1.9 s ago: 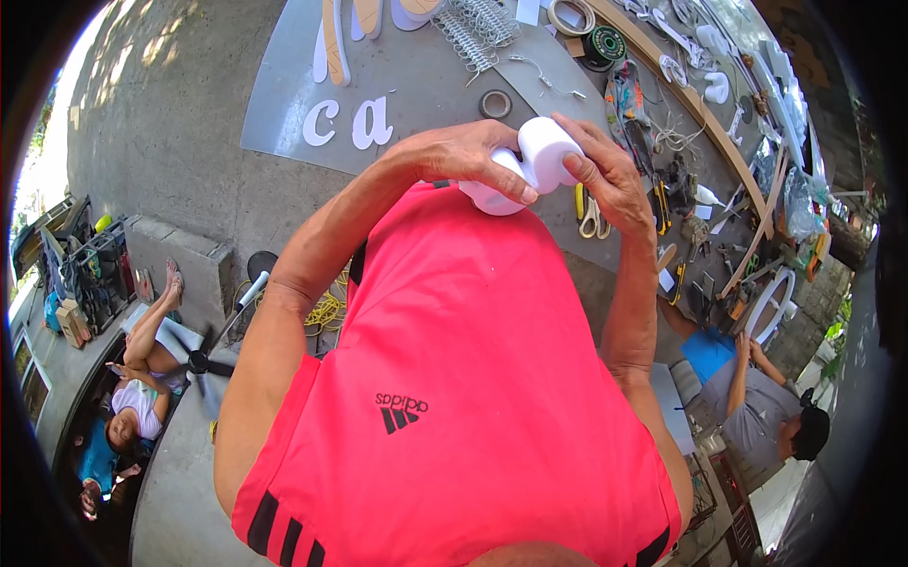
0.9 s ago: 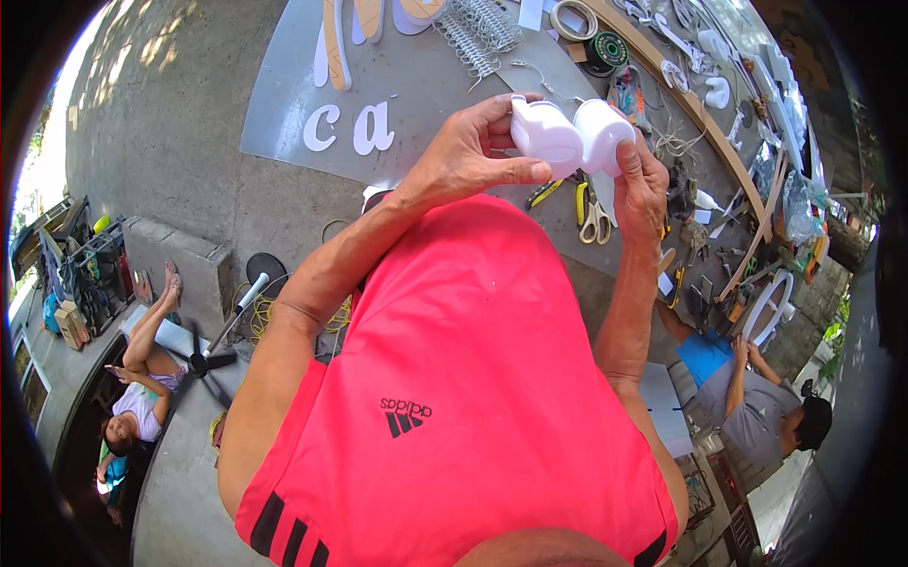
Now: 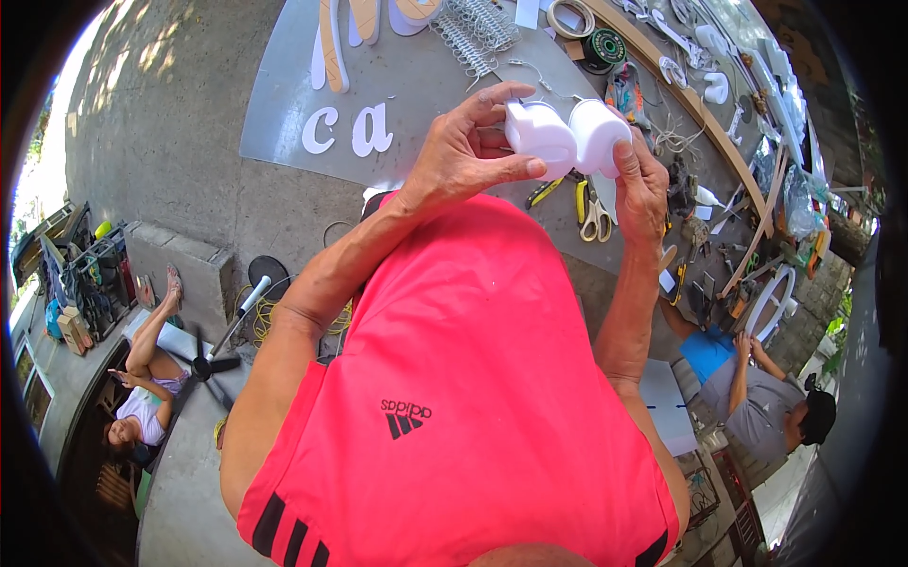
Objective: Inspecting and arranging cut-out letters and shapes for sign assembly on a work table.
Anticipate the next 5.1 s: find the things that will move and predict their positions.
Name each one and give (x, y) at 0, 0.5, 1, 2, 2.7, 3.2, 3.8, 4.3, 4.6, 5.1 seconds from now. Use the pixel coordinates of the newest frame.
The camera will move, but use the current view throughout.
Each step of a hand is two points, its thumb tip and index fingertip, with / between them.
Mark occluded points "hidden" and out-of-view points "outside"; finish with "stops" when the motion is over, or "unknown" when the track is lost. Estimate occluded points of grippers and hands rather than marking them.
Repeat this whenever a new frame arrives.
thick white 3D letter g: (570, 139) (567, 138) (546, 133) (563, 151) (559, 156) (516, 156) (532, 128) (517, 138) (471, 138) (421, 110)
flat white letter g cut-out: (570, 147) (568, 147) (550, 126) (567, 176) (565, 181) (523, 165) (543, 126) (518, 139) (468, 142) (413, 115)
left hand: (537, 169)/(528, 89) (535, 165)/(526, 95) (509, 122)/(514, 109) (507, 189)/(518, 102) (501, 188)/(529, 114) (458, 163)/(489, 109) (490, 126)/(498, 115) (478, 132)/(483, 125) (419, 138)/(438, 139) (381, 135)/(396, 126)
right hand: (623, 140)/(604, 116) (622, 140)/(606, 114) (603, 127)/(577, 149) (614, 199)/(630, 132) (606, 207)/(628, 135) (595, 166)/(573, 141) (606, 133)/(583, 115) (553, 140)/(548, 122) (503, 126)/(496, 113) (443, 78)/(442, 78)

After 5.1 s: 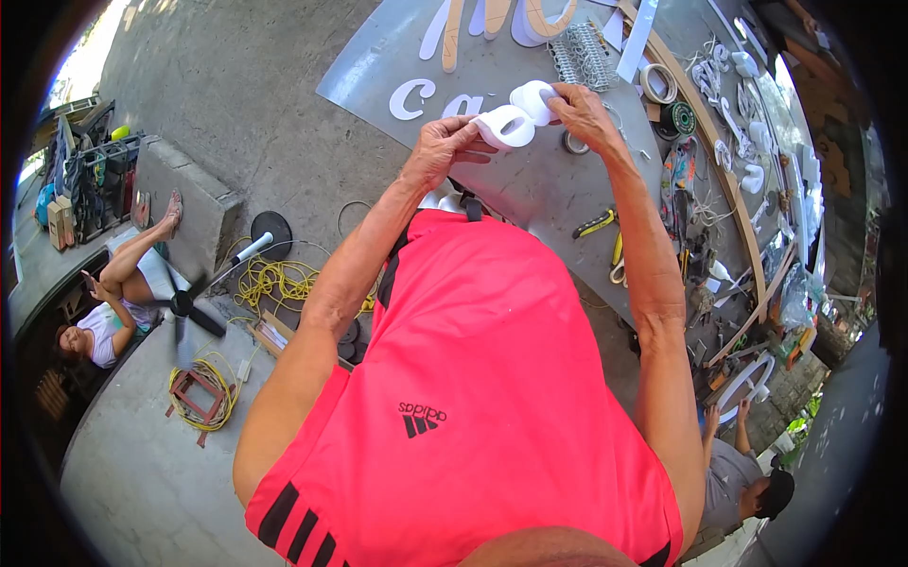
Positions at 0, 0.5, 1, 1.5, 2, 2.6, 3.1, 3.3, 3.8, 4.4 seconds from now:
thick white 3D letter g: (516, 116) (617, 88) (713, 149) (741, 95) (698, 35) hidden hidden hidden hidden hidden
flat white letter g cut-out: (516, 118) (501, 74) (508, 72) (510, 76) (516, 73) stops
left hand: (475, 125)/(487, 122) (476, 88)/(478, 89) (482, 95)/(473, 89) (485, 109)/(470, 96) (488, 110)/(472, 96) (469, 110)/(459, 95) (458, 140)/(439, 90) (458, 140)/(440, 90) (456, 139)/(434, 88) (422, 102)/(398, 71)
right hand: (546, 96)/(541, 96) (641, 106)/(632, 95) (713, 172)/(712, 162) (735, 117)/(727, 116) (688, 47)/(687, 51) (696, 84)/(689, 75) (503, 134)/(504, 107) stops

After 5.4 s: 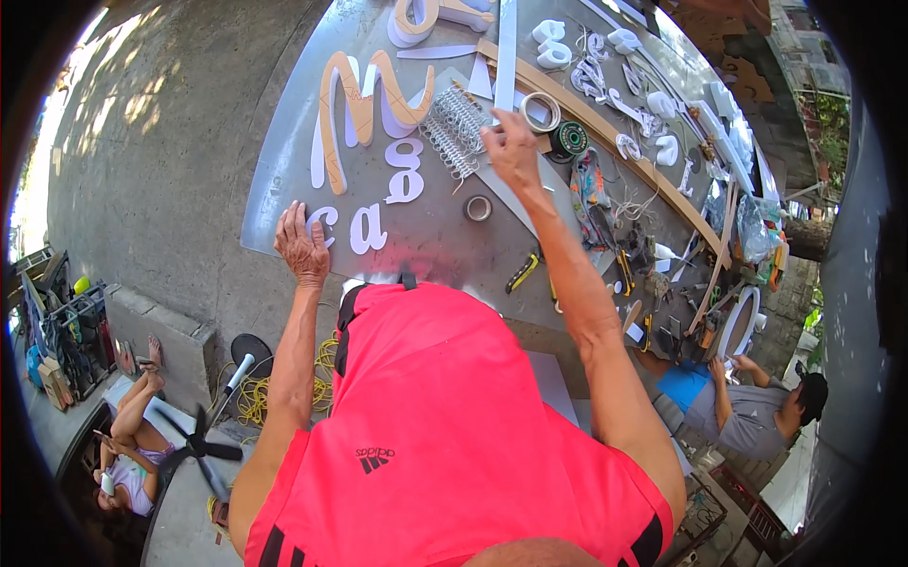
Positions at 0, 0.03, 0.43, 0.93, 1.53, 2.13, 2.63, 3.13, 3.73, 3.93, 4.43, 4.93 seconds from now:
thick white 3D letter g: (550, 44) (550, 44) (550, 44) (553, 39) (594, 25) (564, 56) (473, 140) (476, 223) (508, 211) (503, 210) (497, 217) (496, 217)
right hand: (480, 140)/(486, 122) (503, 120)/(512, 106) (553, 52)/(575, 59) (562, 62)/(575, 52) (603, 25)/outside (587, 52)/(533, 1) (536, 125)/(539, 77) (517, 210)/(508, 194) (490, 232)/(486, 206) (489, 236)/(480, 213) (521, 223)/(484, 216) (519, 226)/(482, 216)

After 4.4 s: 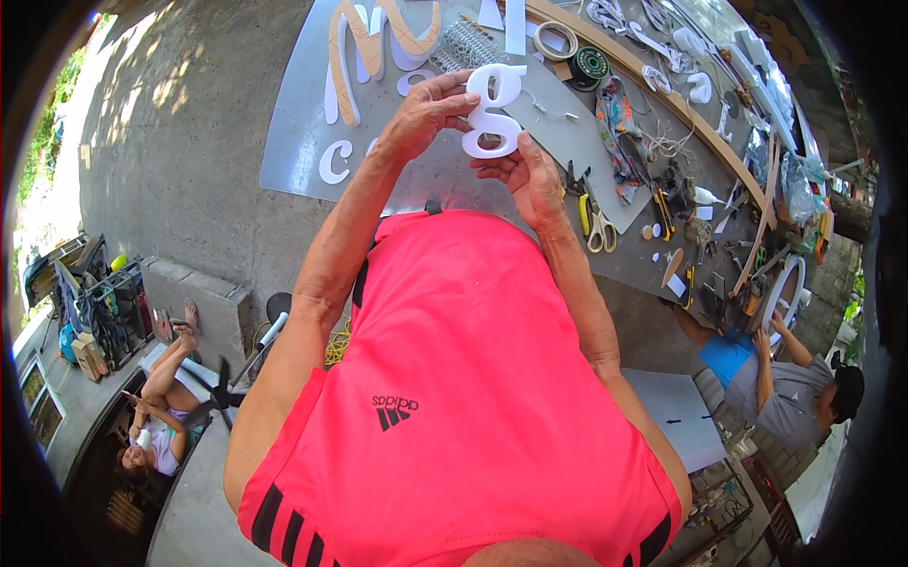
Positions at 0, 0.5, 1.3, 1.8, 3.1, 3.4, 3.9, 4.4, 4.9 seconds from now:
thick white 3D letter g: (492, 112) (492, 114) (489, 117) (488, 117) (494, 172) (489, 161) (563, 114) (553, 83) (544, 85)
left hand: (473, 94)/(481, 76) (473, 95)/(480, 78) (464, 93)/(476, 83) (462, 93)/(474, 83) (368, 177)/(370, 168) (379, 182)/(380, 172) (386, 164)/(389, 157) (401, 159)/(403, 153) (399, 167)/(400, 161)
right hand: (530, 132)/(493, 131) (528, 135)/(491, 132) (515, 140)/(489, 136) (512, 139)/(489, 133) (506, 191)/(494, 181) (501, 180)/(491, 171) (574, 132)/(564, 124) (567, 91)/(560, 94) (558, 98)/(552, 97)

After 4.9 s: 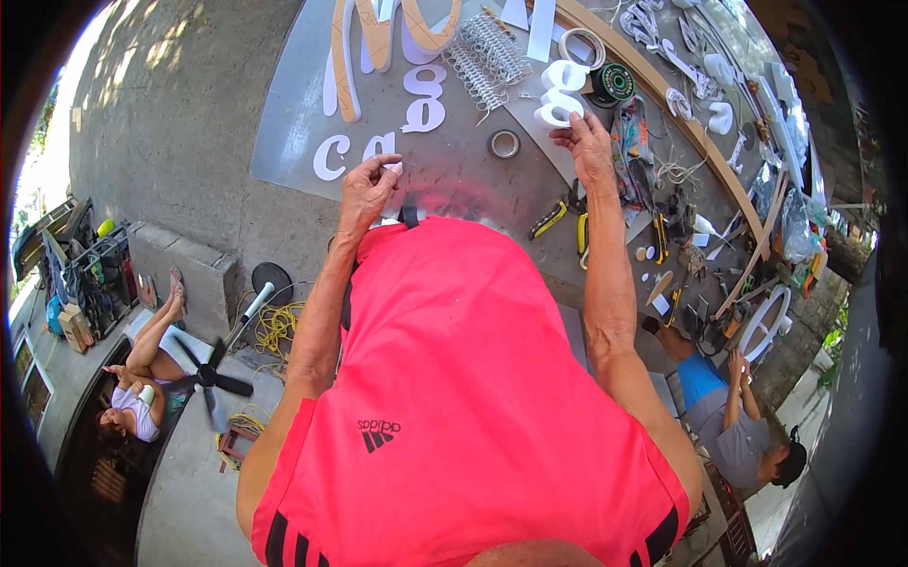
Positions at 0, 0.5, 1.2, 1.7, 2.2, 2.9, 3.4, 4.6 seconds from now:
thick white 3D letter g: (562, 95) (477, 133) (444, 162) (449, 165) (450, 165) stops
left hand: (398, 169)/(399, 160) (428, 154)/(429, 130) (424, 154)/(424, 133) (419, 147)/(430, 136) (411, 141)/(429, 135) (414, 142)/(431, 136) (429, 153)/(434, 137) (439, 180)/(437, 139)
right hand: (575, 113)/(567, 107) (495, 158)/(491, 140) (465, 184)/(459, 167) (471, 182)/(462, 171) (472, 183)/(463, 170) (470, 185)/(462, 170) (470, 189)/(464, 171) (468, 202)/(469, 170)

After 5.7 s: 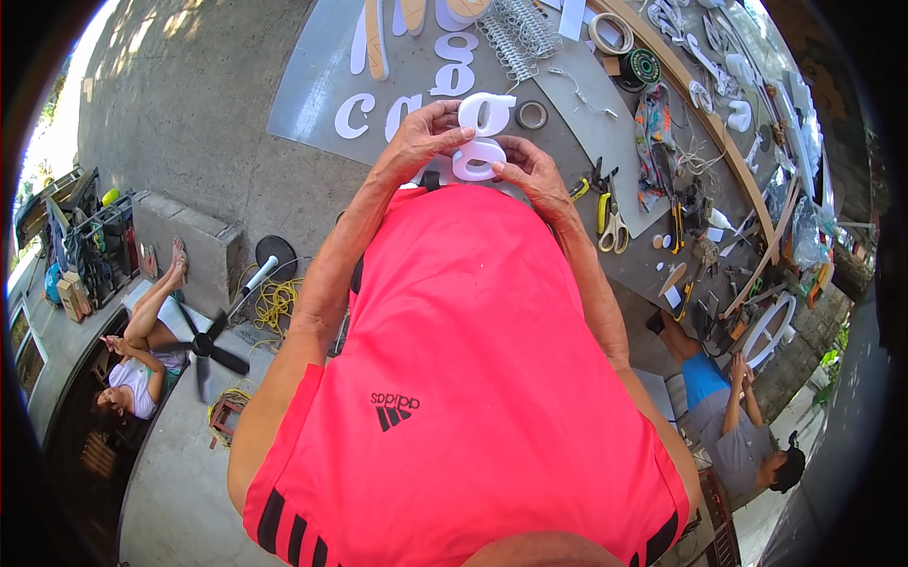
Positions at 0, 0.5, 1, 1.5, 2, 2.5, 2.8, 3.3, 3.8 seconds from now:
thick white 3D letter g: (482, 136) (486, 135) (496, 123) (482, 125) (494, 116) (497, 122) (492, 131) (490, 134) (621, 136)

